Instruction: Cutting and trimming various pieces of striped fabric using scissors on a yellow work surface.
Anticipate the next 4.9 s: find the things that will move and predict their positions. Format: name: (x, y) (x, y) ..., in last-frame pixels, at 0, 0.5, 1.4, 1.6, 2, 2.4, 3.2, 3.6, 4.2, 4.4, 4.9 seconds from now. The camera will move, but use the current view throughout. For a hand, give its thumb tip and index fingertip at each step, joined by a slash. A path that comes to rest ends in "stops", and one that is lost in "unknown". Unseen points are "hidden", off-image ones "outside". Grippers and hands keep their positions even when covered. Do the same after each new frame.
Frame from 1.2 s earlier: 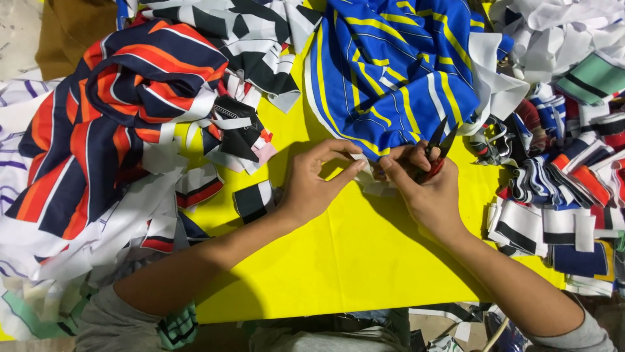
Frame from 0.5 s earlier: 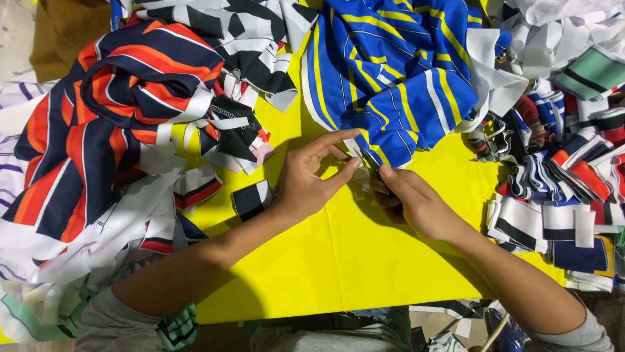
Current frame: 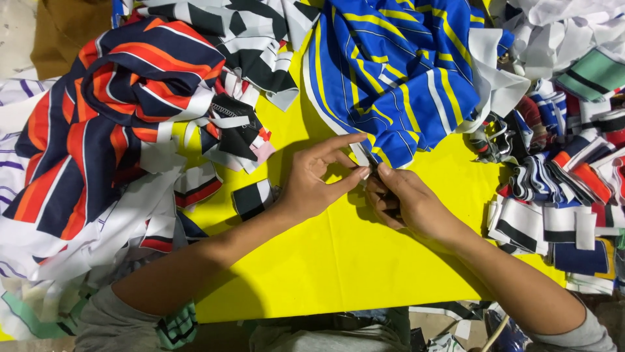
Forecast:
left hand: (366, 173)/(368, 135) (366, 175)/(366, 132) (369, 177)/(365, 126) (368, 178)/(365, 127) (368, 180)/(366, 129) (369, 180)/(366, 127) (370, 183)/(369, 132) stops

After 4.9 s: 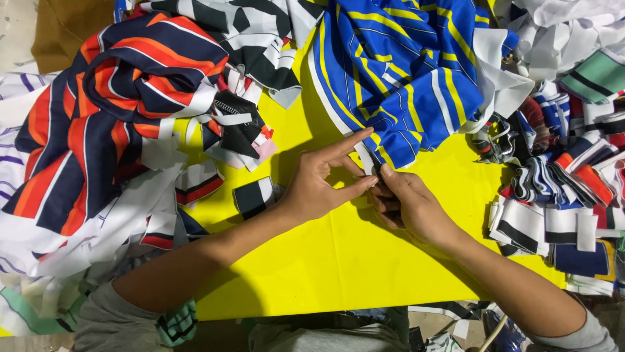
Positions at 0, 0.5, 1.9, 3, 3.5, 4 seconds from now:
blue fabric with yellow and white stripes: (396, 79) (396, 78) (404, 75) (403, 76) (398, 96) (399, 79)
red-handled scissors: (383, 179) (382, 179) (443, 152) (429, 161) (386, 216) (438, 145)
left hand: (374, 185)/(375, 129) (373, 185)/(373, 130) (371, 174)/(377, 143) (360, 151)/(362, 124) (356, 148)/(360, 129) (372, 155)/(345, 90)
right hand: (385, 163)/(376, 205) (383, 164)/(372, 205) (397, 158)/(430, 169) (381, 178)/(417, 187) (370, 239)/(393, 228) (393, 162)/(423, 174)

